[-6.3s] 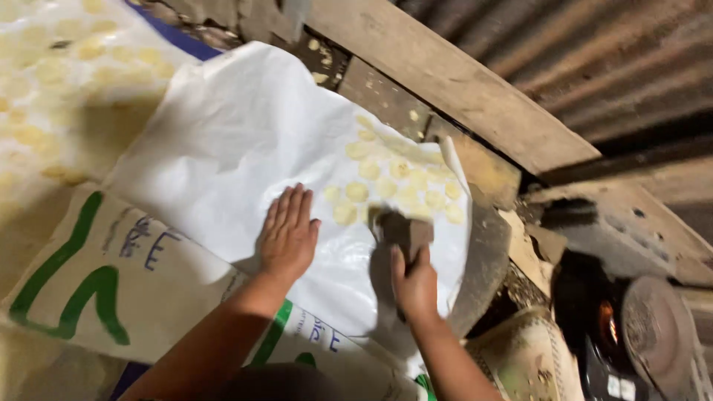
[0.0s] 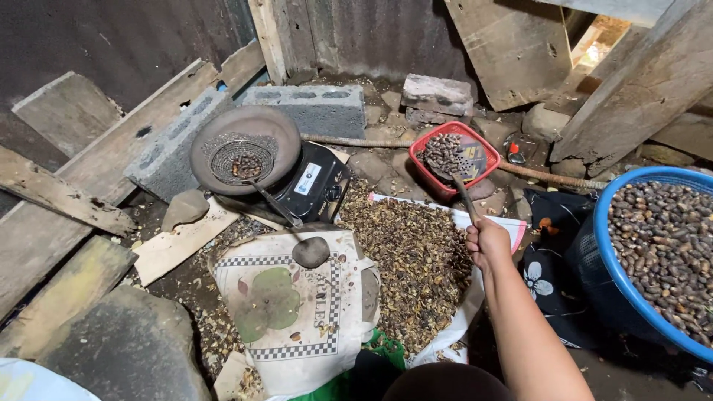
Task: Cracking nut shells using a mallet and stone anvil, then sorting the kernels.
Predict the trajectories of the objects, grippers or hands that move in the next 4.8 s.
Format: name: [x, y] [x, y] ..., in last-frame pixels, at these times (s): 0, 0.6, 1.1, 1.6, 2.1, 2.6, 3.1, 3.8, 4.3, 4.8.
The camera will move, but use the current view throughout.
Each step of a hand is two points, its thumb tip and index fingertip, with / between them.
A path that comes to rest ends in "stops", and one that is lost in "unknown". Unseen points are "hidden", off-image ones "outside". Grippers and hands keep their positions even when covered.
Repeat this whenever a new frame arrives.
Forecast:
perforated metal skimmer with wooden handle: [455, 158] [442, 148] [339, 116] [270, 132] [243, 157] [236, 147] [281, 114] [460, 144] stops
wire strainer with long metal handle: [241, 162] [241, 162] [236, 152] [216, 127] [214, 124] [204, 122] [224, 135] [250, 156] stops
smooth round grey stone: [311, 252] [311, 252] [311, 252] [311, 252] [311, 252] [311, 252] [311, 252] [311, 252] [300, 254] [339, 250]
scoopful of brown nuts: [443, 154] [414, 143] [290, 111] [222, 156] [219, 158] [216, 160] [216, 160] hidden hidden hidden
handful of roasted nuts: [246, 167] [246, 167] [239, 152] [217, 131] [214, 128] [206, 126] [225, 140] [255, 159] stops
right hand: [480, 220]/[474, 214] [476, 214]/[472, 204] [391, 178]/[387, 169] [311, 181]/[307, 168] [296, 188]/[295, 183] [300, 194]/[294, 176] [329, 180]/[329, 168] [441, 229]/[428, 231] [292, 259]/[292, 252] [334, 266]/[336, 234]

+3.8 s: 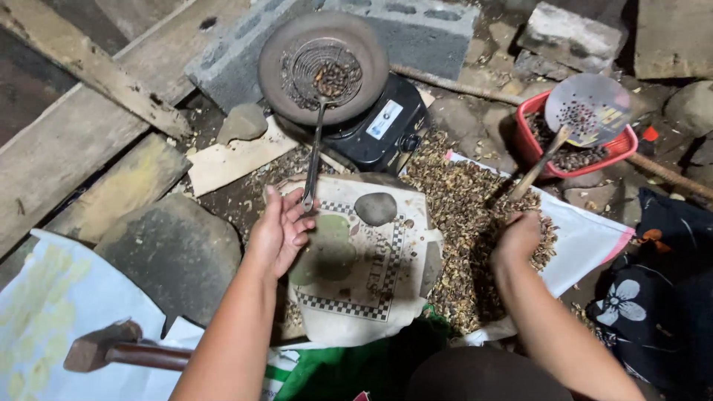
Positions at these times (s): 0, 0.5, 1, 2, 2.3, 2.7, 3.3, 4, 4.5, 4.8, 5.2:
wire strainer with long metal handle: [326, 74] [328, 73] [328, 73] [328, 73] [328, 73] [328, 73] [328, 73] [328, 73] [328, 73] [328, 73] [324, 59]
smooth round grey stone: [375, 208] [368, 206] [408, 209] [479, 261] stops
apple-print cloth with checkered border: [356, 256] [356, 256] [350, 257] [356, 253] [382, 265] [498, 222] [390, 261] [373, 253] [359, 243] stops
handful of roasted nuts: [332, 79] [333, 79] [333, 79] [333, 79] [333, 79] [333, 79] [333, 79] [333, 79] [333, 79] [333, 79] [328, 63]
left hand: [270, 188]/[302, 191] [295, 265]/[281, 252] [286, 271]/[292, 278] [278, 300]/[287, 291] [333, 294]/[339, 286] [405, 184]/[414, 187] [330, 332]/[346, 336] [294, 266]/[291, 262] [284, 292]/[271, 276] [385, 328]/[383, 301] [367, 313]/[364, 306]
right hand: [530, 211]/[512, 210] [361, 212]/[361, 203] [400, 227]/[410, 192] [417, 322]/[403, 312] [450, 305]/[440, 296] [613, 249]/[623, 237] [493, 290]/[481, 272] [449, 266]/[445, 263] [450, 222]/[466, 208] [336, 168]/[363, 163] [371, 141]/[368, 138]

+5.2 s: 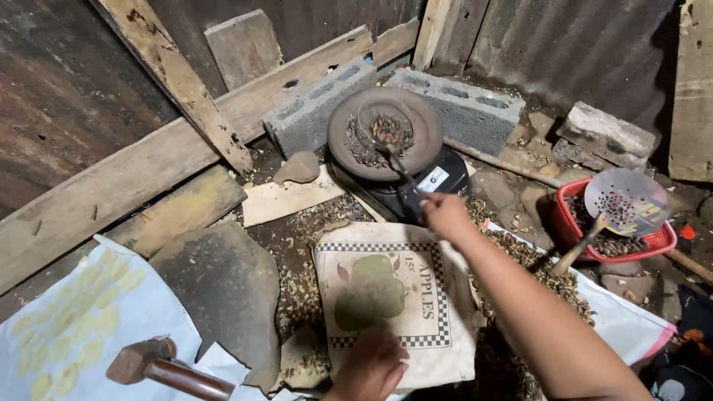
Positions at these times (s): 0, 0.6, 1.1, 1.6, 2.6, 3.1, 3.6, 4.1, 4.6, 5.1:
smooth round grey stone: [511, 333] [511, 333] hidden hidden [508, 319] [433, 297] [419, 296] [398, 290] [396, 293] [391, 282]
handful of roasted nuts: [387, 129] [384, 140] [384, 142] [384, 144] [394, 232] [402, 299] [383, 301] hidden hidden hidden
left hand: [404, 369]/[403, 361] [428, 384]/[453, 376] [393, 348]/[406, 334] [365, 295]/[375, 283] [395, 305]/[400, 300] [406, 302]/[403, 300] [386, 297]/[387, 295] [389, 303]/[386, 291] [380, 295]/[377, 290] [373, 300]/[372, 291]
right hand: [424, 202]/[419, 199] [467, 195]/[462, 192] [379, 134]/[397, 130] [385, 145]/[385, 137] [494, 336]/[505, 305] [435, 310]/[435, 281] [420, 299]/[420, 278] [403, 306]/[399, 281] [402, 302]/[397, 278] [393, 290]/[390, 267]

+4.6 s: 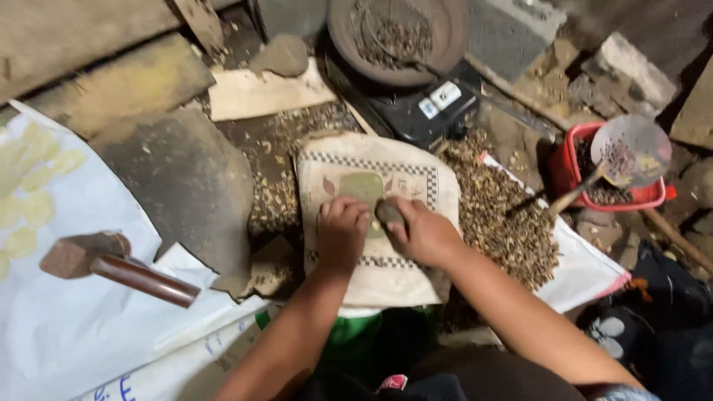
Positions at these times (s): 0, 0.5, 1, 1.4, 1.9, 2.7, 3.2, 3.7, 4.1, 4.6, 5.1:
smooth round grey stone: [389, 214] [383, 202] [380, 222] [395, 258] [394, 249] [376, 197] [363, 201] [361, 200] [394, 192] [370, 195] [349, 203]
left hand: [367, 215]/[365, 209] [358, 219]/[358, 209] [360, 213]/[357, 206] [358, 213]/[356, 205] [364, 213]/[359, 206] [353, 214]/[348, 206] [344, 220]/[343, 204] [346, 214]/[344, 205] [364, 211]/[359, 203] [343, 207]/[344, 196] [342, 204]/[336, 194]
right hand: [392, 224]/[390, 199] [385, 210]/[384, 186] [383, 242]/[376, 213] [394, 271]/[389, 241] [392, 257]/[390, 231] [377, 214]/[375, 192] [367, 212]/[362, 184] [367, 228]/[360, 194] [394, 207]/[398, 182] [372, 208]/[370, 184] [351, 211]/[351, 191]

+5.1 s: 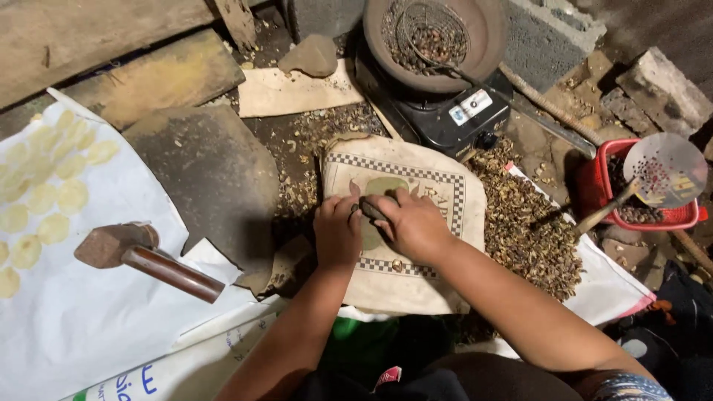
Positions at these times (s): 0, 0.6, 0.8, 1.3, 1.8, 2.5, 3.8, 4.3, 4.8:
smooth round grey stone: [374, 208] [380, 198] [355, 206] [357, 199] [439, 196] [440, 202] stops
left hand: [365, 208]/[359, 198] [364, 219]/[350, 192] [363, 227]/[341, 196] [363, 227]/[345, 197] [302, 170]/[302, 157] [285, 133]/[284, 139] [390, 275]/[392, 264] [402, 271]/[393, 259] [398, 270]/[391, 261]
right hand: [377, 217]/[376, 197] [381, 213]/[378, 187] [363, 216]/[358, 193] [363, 211]/[355, 191] [433, 218]/[429, 183] [462, 210]/[462, 190] [405, 244]/[409, 241] [413, 233]/[409, 229] [388, 223]/[389, 224]

